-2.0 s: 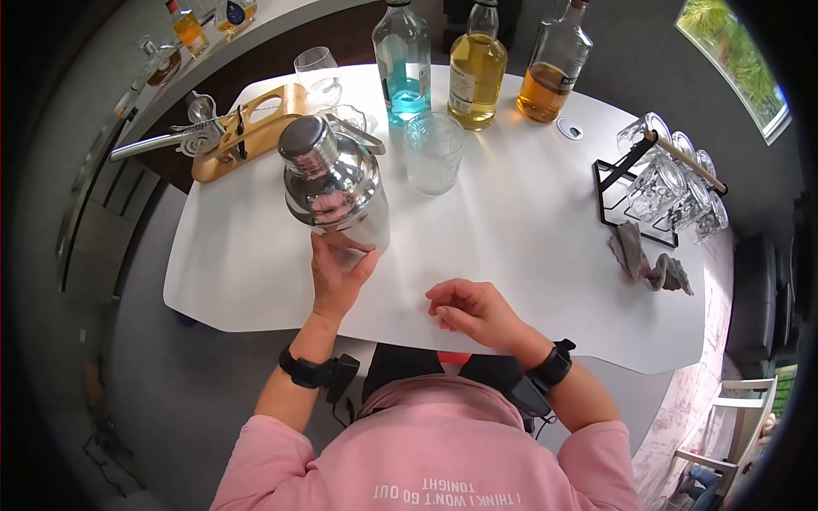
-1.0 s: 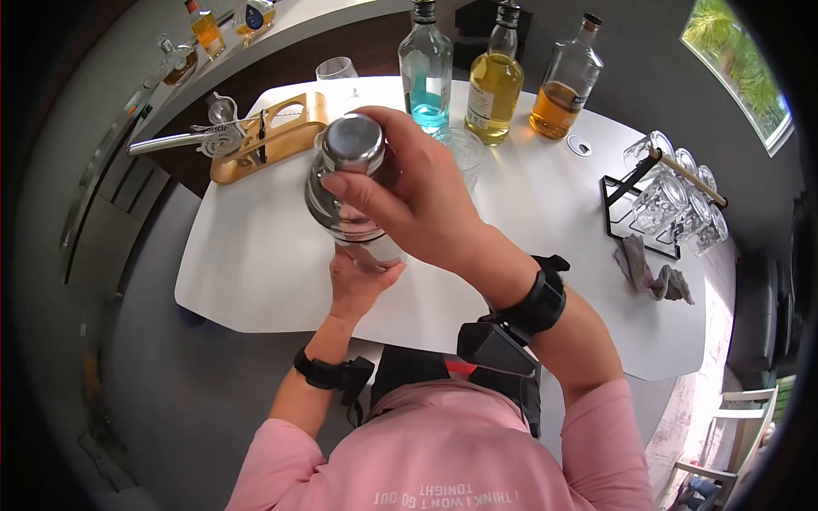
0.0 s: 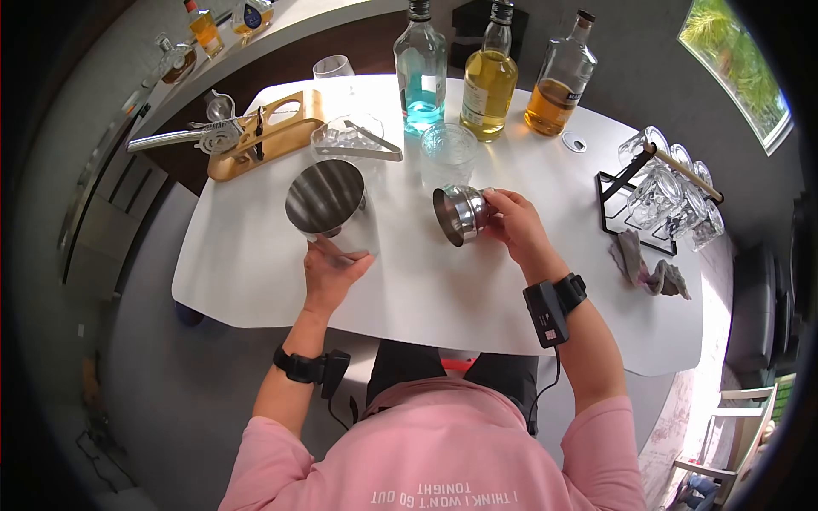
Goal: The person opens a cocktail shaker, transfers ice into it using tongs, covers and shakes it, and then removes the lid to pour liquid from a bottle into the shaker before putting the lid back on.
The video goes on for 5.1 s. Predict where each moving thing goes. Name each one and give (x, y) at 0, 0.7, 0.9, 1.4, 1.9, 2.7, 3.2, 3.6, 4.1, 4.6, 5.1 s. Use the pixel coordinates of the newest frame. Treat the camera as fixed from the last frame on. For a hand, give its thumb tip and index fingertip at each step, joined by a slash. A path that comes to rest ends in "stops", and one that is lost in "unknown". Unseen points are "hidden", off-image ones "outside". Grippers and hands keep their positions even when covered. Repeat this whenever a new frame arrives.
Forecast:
steel cocktail shaker cup: (332, 212) (335, 213) (335, 213) (334, 212) (331, 211) (327, 215) (329, 216) (330, 216) (336, 214) (350, 216) (360, 216)
domed steel shaker lid: (463, 213) (463, 216) (465, 220) (461, 215) (462, 219) (486, 210) (486, 210) (505, 211) (486, 214) stops
pink and grey cloth: (648, 268) (648, 268) (648, 268) (648, 268) (648, 268) (648, 268) (651, 265) (584, 228) (538, 221) (511, 218) (444, 213)
right hand: (488, 189)/(482, 194) (494, 193)/(493, 189) (503, 214)/(501, 188) (488, 238)/(483, 186) (498, 227)/(484, 189) (521, 182)/(512, 169) (630, 266)/(629, 250) (544, 224)/(532, 209) (569, 230)/(562, 215) (408, 140)/(402, 135) (384, 141)/(382, 142)

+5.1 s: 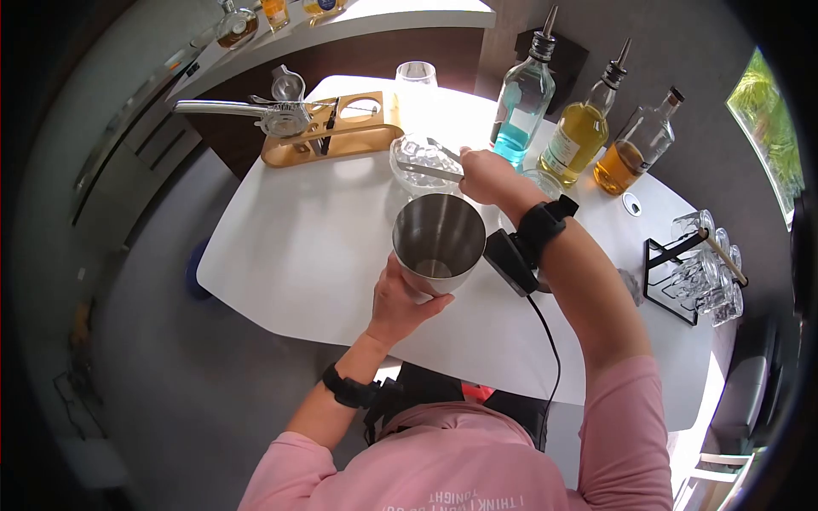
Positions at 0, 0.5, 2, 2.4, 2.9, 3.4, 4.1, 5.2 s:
metal ice tongs: (438, 164) (441, 153) (502, 205) (477, 153) (457, 159) (494, 132) (467, 155) (492, 151)
right hand: (471, 171)/(467, 170) (473, 159)/(468, 160) (563, 202)/(537, 181) (522, 149)/(502, 135) (492, 152)/(485, 154) (565, 153)/(545, 129) (515, 155)/(498, 148) (558, 168)/(538, 144)

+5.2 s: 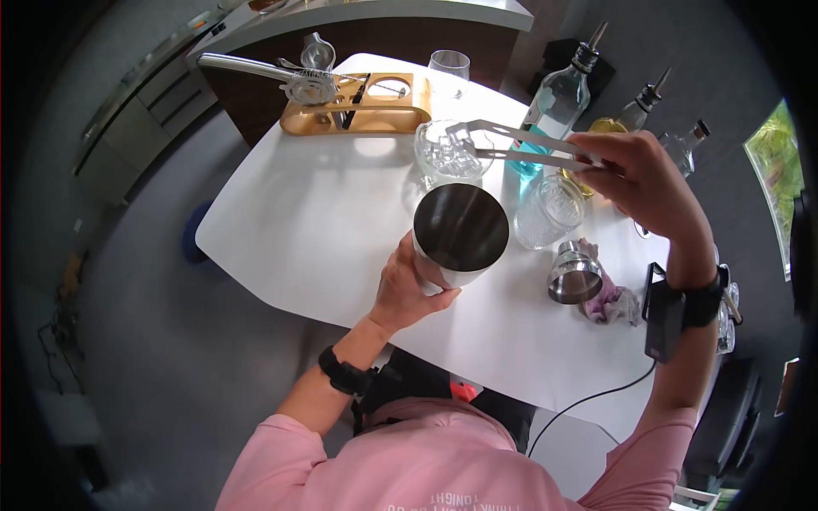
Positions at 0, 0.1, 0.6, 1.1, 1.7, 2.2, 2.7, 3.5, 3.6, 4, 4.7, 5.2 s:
steel cocktail shaker cup: (458, 238) (458, 236) (453, 235) (458, 237) (459, 236) (462, 235) (456, 236) (439, 231) (438, 230) (441, 230) (454, 232) (459, 230)
metal ice tongs: (530, 146) (541, 180) (524, 148) (462, 149) (534, 169) (530, 156) (463, 152) (466, 163) stops
left hand: (452, 292)/(424, 227) (453, 292)/(424, 227) (452, 291)/(425, 229) (453, 293)/(426, 228) (454, 292)/(426, 227) (456, 289)/(422, 223) (452, 292)/(425, 229) (451, 290)/(429, 242) (451, 288)/(430, 242) (458, 293)/(443, 253) (472, 289)/(446, 248) (473, 291)/(446, 246)
right hand: (589, 175)/(573, 148) (605, 199)/(590, 171) (577, 162)/(560, 141) (498, 151)/(486, 149) (598, 192)/(580, 162) (580, 197)/(564, 163) (487, 181)/(490, 174) (568, 163)/(575, 141) (625, 198)/(622, 182) (621, 301)/(622, 289) (588, 277)/(594, 257) (577, 234)/(584, 249)

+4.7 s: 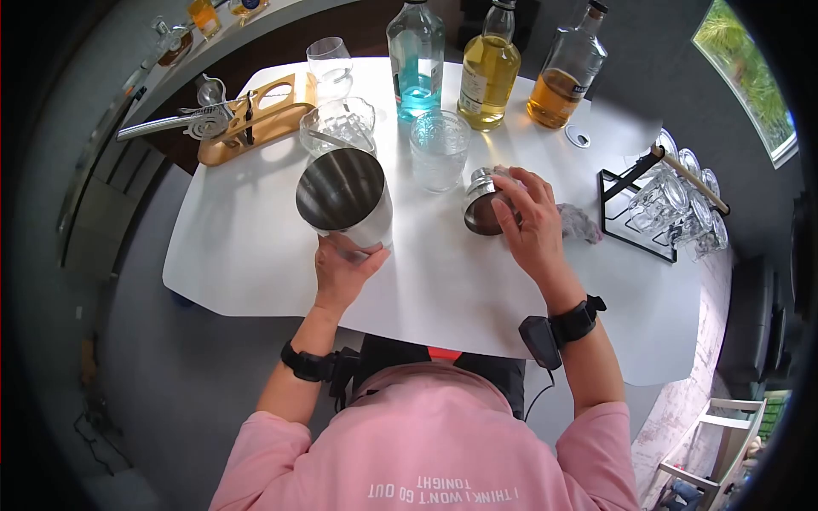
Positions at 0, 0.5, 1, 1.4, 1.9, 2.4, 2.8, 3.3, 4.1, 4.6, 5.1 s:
steel cocktail shaker cup: (346, 203) (351, 200) (358, 199) (357, 201) (362, 222) (340, 227) (340, 226) (350, 238) (462, 256) (459, 266) (542, 322)
domed steel shaker lid: (486, 203) (488, 204) (489, 227) (490, 183) (317, 167) (323, 169) (325, 172) (351, 195) (578, 212) (566, 209) (720, 326)
left hand: (381, 251)/(346, 220) (384, 253)/(345, 218) (385, 255)/(345, 219) (385, 254)/(343, 216) (384, 252)/(337, 208) (374, 251)/(311, 177) (382, 251)/(332, 177) (395, 271)/(348, 198) (440, 322)/(425, 218) (431, 328)/(419, 230) (464, 339)/(458, 220)
right hand: (495, 204)/(497, 180) (479, 163)/(497, 176) (470, 194)/(486, 193) (502, 135)/(494, 144) (311, 163)/(309, 107) (305, 179)/(309, 112) (302, 181)/(314, 115) (346, 228)/(356, 122) (613, 238)/(646, 144) (572, 220)/(612, 171) (708, 417)/(771, 282)

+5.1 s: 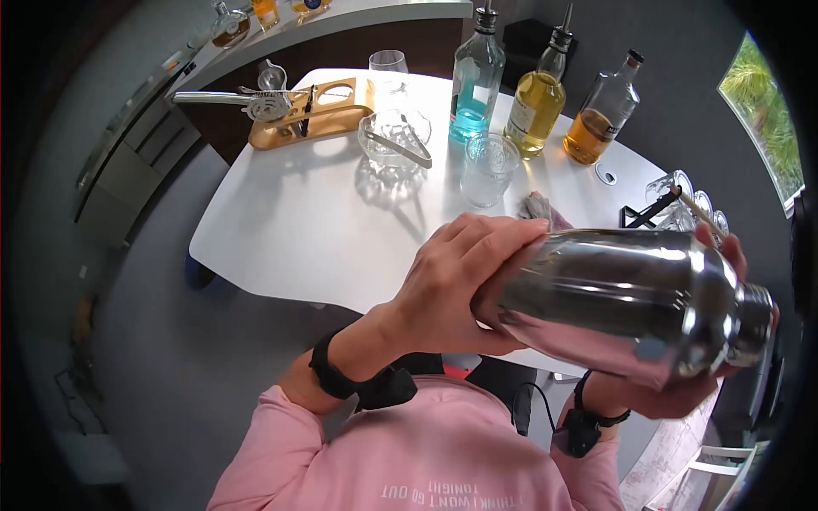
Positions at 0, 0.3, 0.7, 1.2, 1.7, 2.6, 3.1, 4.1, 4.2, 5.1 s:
steel cocktail shaker cup: (594, 301) (522, 263) (545, 262) (484, 254) (431, 225) (396, 189) (396, 191) (393, 192) (394, 194) (406, 201)
domed steel shaker lid: (722, 314) (607, 229) (636, 238) (645, 210) (526, 243) (519, 232) (530, 238) stops
glass bottle of blue liquid: (474, 88) (474, 88) (474, 88) (474, 88) (474, 88) (474, 88) (474, 88) (474, 88) (474, 88) (472, 49)
left hand: (517, 326)/(535, 219) (492, 321)/(489, 234) (500, 315)/(502, 222) (470, 316)/(462, 233) (442, 275)/(427, 224) (418, 245)/(394, 202) (417, 246)/(394, 203) (414, 241)/(397, 204) (416, 244)/(399, 206) (420, 248)/(399, 203)
right hand: (719, 374)/(760, 277) (628, 236)/(655, 203) (657, 260)/(692, 206) (686, 214)/(682, 165) (539, 208)/(537, 207) (494, 205)/(525, 198) (514, 184)/(540, 160) (495, 174)/(512, 119) (488, 130)/(509, 93) outside

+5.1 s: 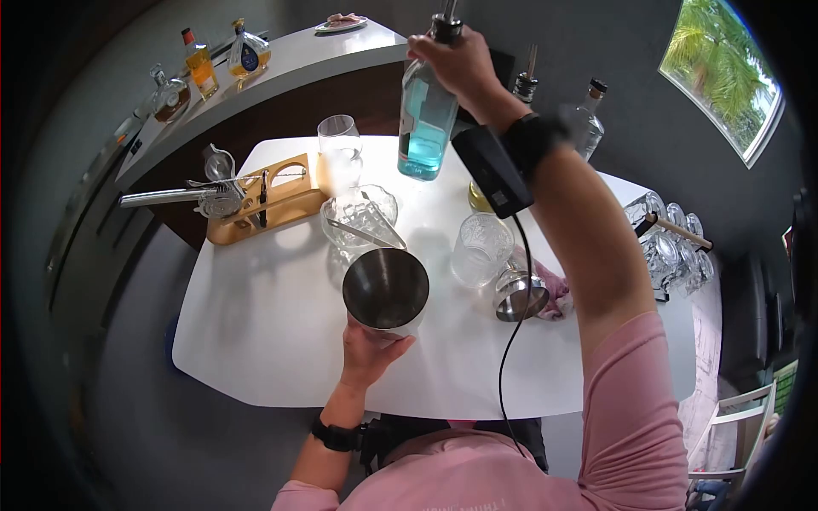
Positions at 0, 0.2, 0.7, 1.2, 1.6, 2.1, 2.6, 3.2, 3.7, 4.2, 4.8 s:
glass bottle of blue liquid: (428, 112) (462, 73) (615, 317) (584, 307) (564, 293) (552, 294) stops
right hand: (409, 42)/(419, 44) outside (578, 278)/(584, 250) (535, 321)/(539, 304) (518, 311)/(517, 293) (504, 313)/(503, 294) stops

